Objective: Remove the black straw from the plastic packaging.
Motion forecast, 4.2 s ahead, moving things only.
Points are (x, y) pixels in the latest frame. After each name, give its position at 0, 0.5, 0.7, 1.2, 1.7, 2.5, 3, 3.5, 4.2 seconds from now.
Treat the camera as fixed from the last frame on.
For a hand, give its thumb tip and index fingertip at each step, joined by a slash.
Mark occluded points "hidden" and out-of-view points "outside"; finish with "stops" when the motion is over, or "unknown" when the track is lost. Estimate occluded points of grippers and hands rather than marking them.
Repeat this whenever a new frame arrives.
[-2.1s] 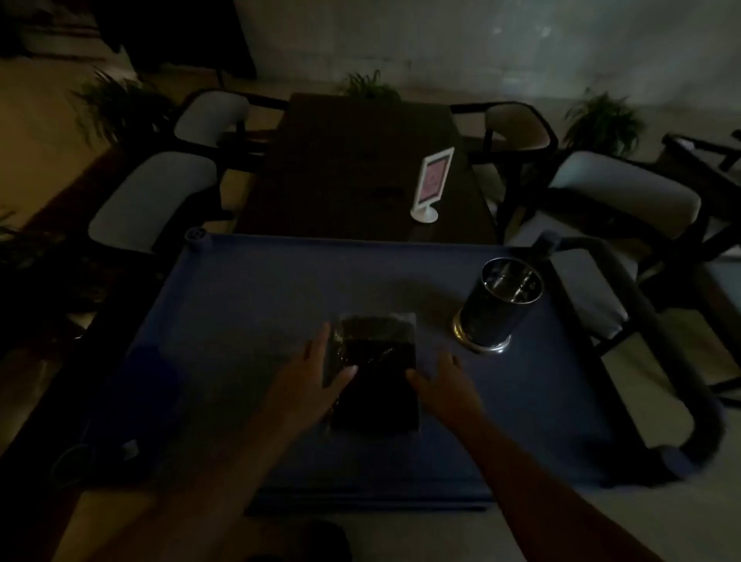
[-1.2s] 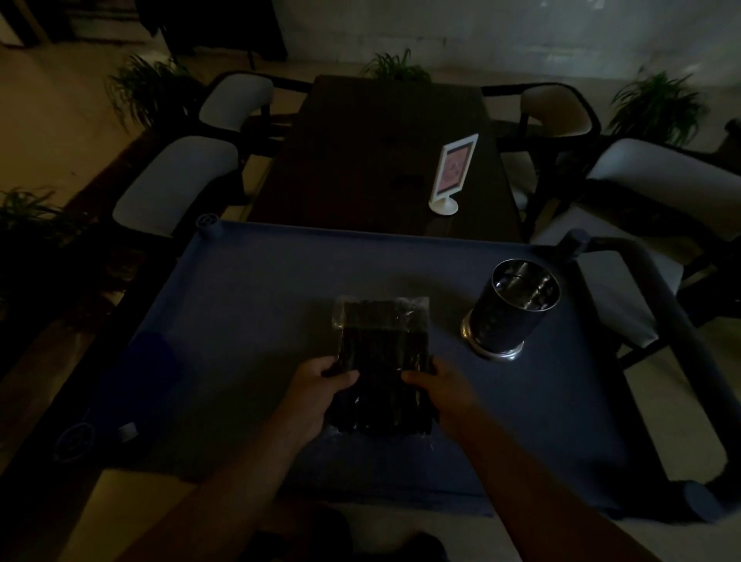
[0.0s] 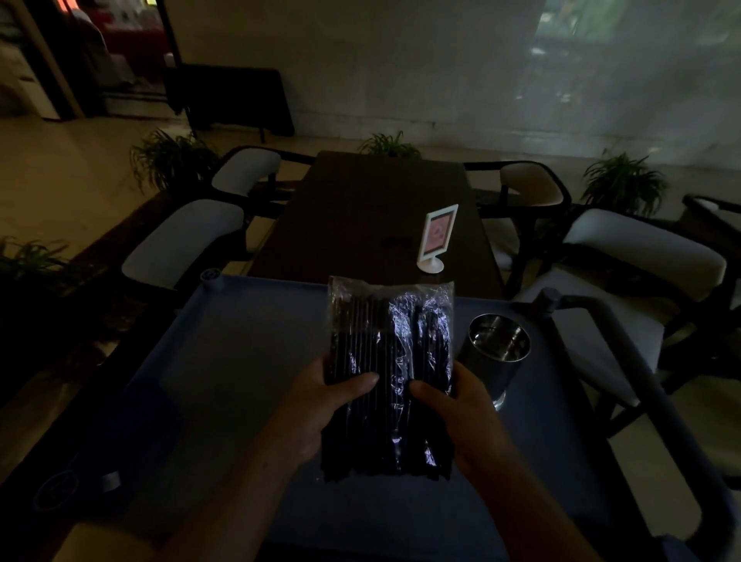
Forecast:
clear plastic packaging: (389, 379) (370, 370) (358, 371) (363, 374) (366, 375) (361, 394) (363, 391) (382, 388) (395, 374)
bundle of black straws: (389, 388) (371, 378) (357, 379) (359, 386) (361, 391) (354, 402) (356, 403) (373, 404) (387, 399)
left hand: (377, 382)/(368, 358) (367, 370)/(359, 355) (369, 369)/(363, 354) (346, 373)/(340, 351) (352, 369)/(365, 375) (384, 385)/(371, 363) (376, 393)/(365, 364) (390, 396)/(379, 369) (396, 393)/(384, 363)
right hand: (410, 386)/(415, 364) (412, 351)/(432, 318) (360, 338)/(370, 300) (309, 340)/(329, 297) (327, 323)/(337, 301) (350, 314)/(352, 312) (362, 289)/(362, 290) (393, 266)/(393, 271) (411, 237)/(413, 241)

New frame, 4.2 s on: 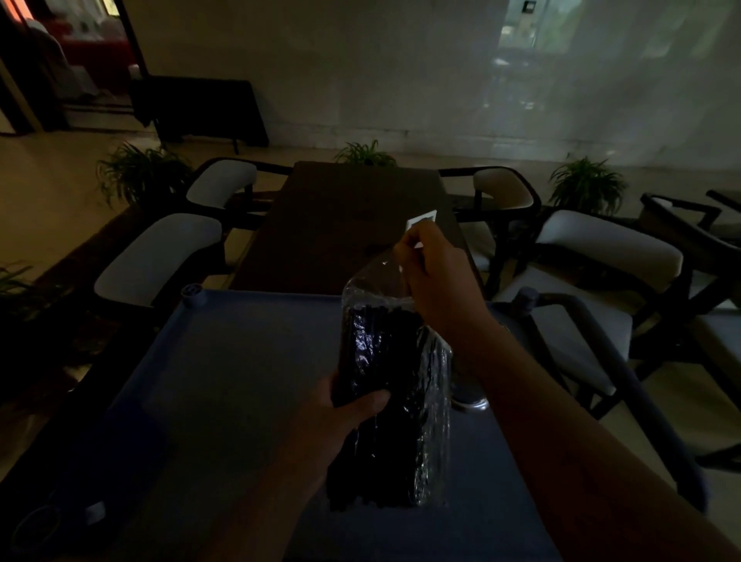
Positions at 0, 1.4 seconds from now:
bundle of black straws: (384, 406) (392, 431)
left hand: (392, 399)/(377, 370) (393, 428)/(388, 390)
right hand: (398, 246)/(400, 250) (370, 240)/(374, 238)

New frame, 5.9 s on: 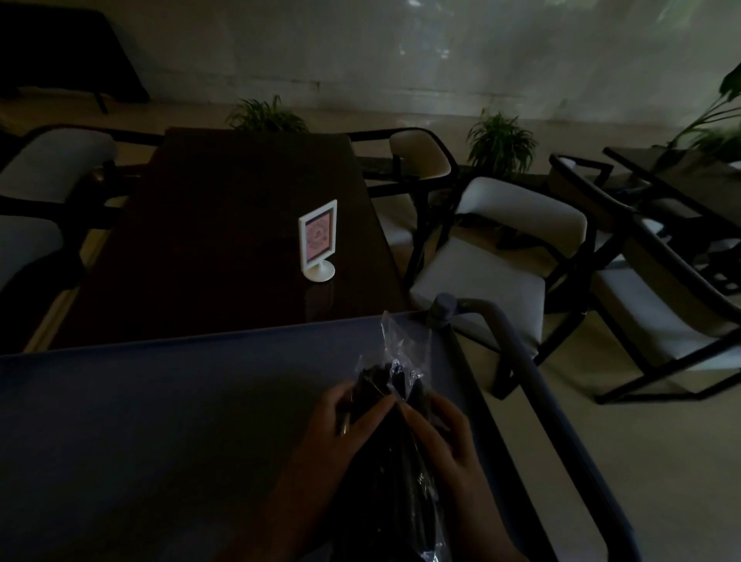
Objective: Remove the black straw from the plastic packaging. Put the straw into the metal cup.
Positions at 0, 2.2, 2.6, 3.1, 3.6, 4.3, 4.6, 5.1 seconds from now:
clear plastic packaging: (391, 446) (386, 408) (375, 401) (375, 403) (380, 402) (387, 379) (393, 355) (413, 336)
bundle of black straws: (388, 461) (386, 408) (375, 407) stops
left hand: (402, 443)/(382, 404) (383, 440)/(360, 363) (362, 404)/(360, 370) (331, 388)/(341, 379) (334, 379)/(343, 375) (329, 336)/(338, 333) (332, 296)/(343, 296) (361, 250)/(367, 254)
right hand: (390, 481)/(387, 421) (371, 439)/(377, 380) (389, 414)/(394, 374) (418, 392)/(405, 386) (437, 378)/(427, 372) (463, 342)/(447, 342) (484, 311)/(469, 320) (530, 273)/(514, 280)

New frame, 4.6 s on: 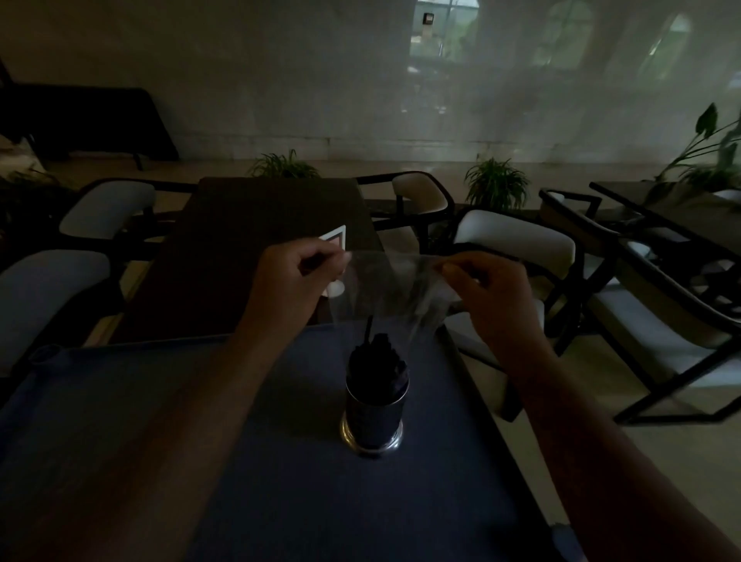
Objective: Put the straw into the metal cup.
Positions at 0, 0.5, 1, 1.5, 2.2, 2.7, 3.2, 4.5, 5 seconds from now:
clear plastic packaging: (387, 308) (400, 292) (337, 266) (224, 355) (212, 416) (212, 474) (218, 480) (214, 457) (214, 457)
left hand: (343, 255)/(350, 256) (360, 217)/(364, 222) (258, 112)/(262, 143) (139, 270)/(154, 276) (157, 496)/(163, 488) (166, 555)/(184, 522) (215, 490)/(224, 440) (364, 385)/(345, 344) (376, 391)/(362, 346)
right hand: (446, 266)/(433, 267) (470, 235)/(459, 239) (414, 133)/(405, 149) (273, 275)/(265, 277) (259, 474)/(244, 472) (267, 506)/(265, 520) (220, 471)/(221, 435) (413, 348)/(419, 357) (378, 394)/(385, 353)

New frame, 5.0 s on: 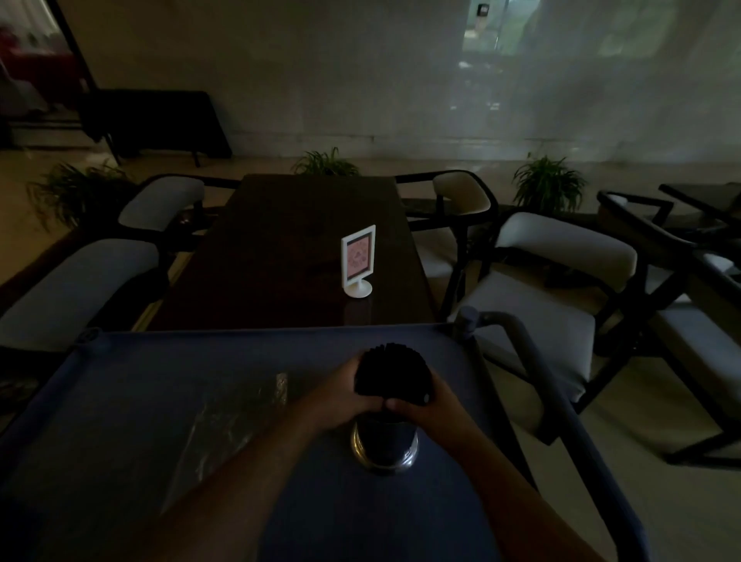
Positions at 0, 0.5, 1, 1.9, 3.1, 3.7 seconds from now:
bundle of black straws: (393, 379) (390, 376) (394, 374) (448, 307) (325, 389) (329, 412)
left hand: (387, 405)/(377, 355) (384, 391)/(373, 354) (384, 391)/(378, 353) (380, 361)/(364, 322) (315, 348)/(324, 352) (352, 384)/(352, 389)
right hand: (389, 408)/(400, 364) (389, 379)/(392, 361) (401, 355)/(399, 361) (453, 257)/(449, 257) (401, 391)/(389, 380) (340, 432)/(319, 410)

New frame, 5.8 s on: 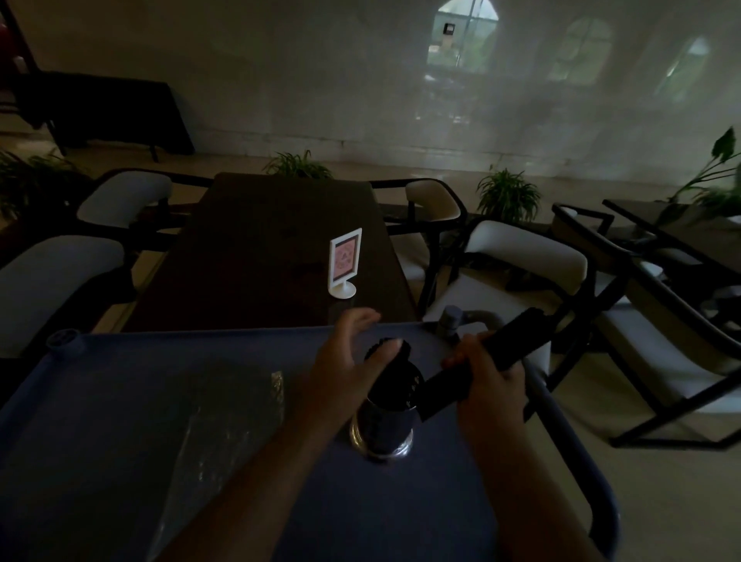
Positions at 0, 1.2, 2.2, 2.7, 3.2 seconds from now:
bundle of black straws: (484, 364) (397, 374) (390, 381) (394, 379) (406, 360)
left hand: (400, 342)/(382, 308) (384, 397)/(362, 342) (375, 391)/(382, 362) (367, 394)/(368, 361) (374, 378)/(378, 358)
right hand: (465, 336)/(466, 340) (408, 358)/(428, 335) (412, 370)/(405, 347) (398, 364)/(398, 365) (422, 318)/(419, 317)

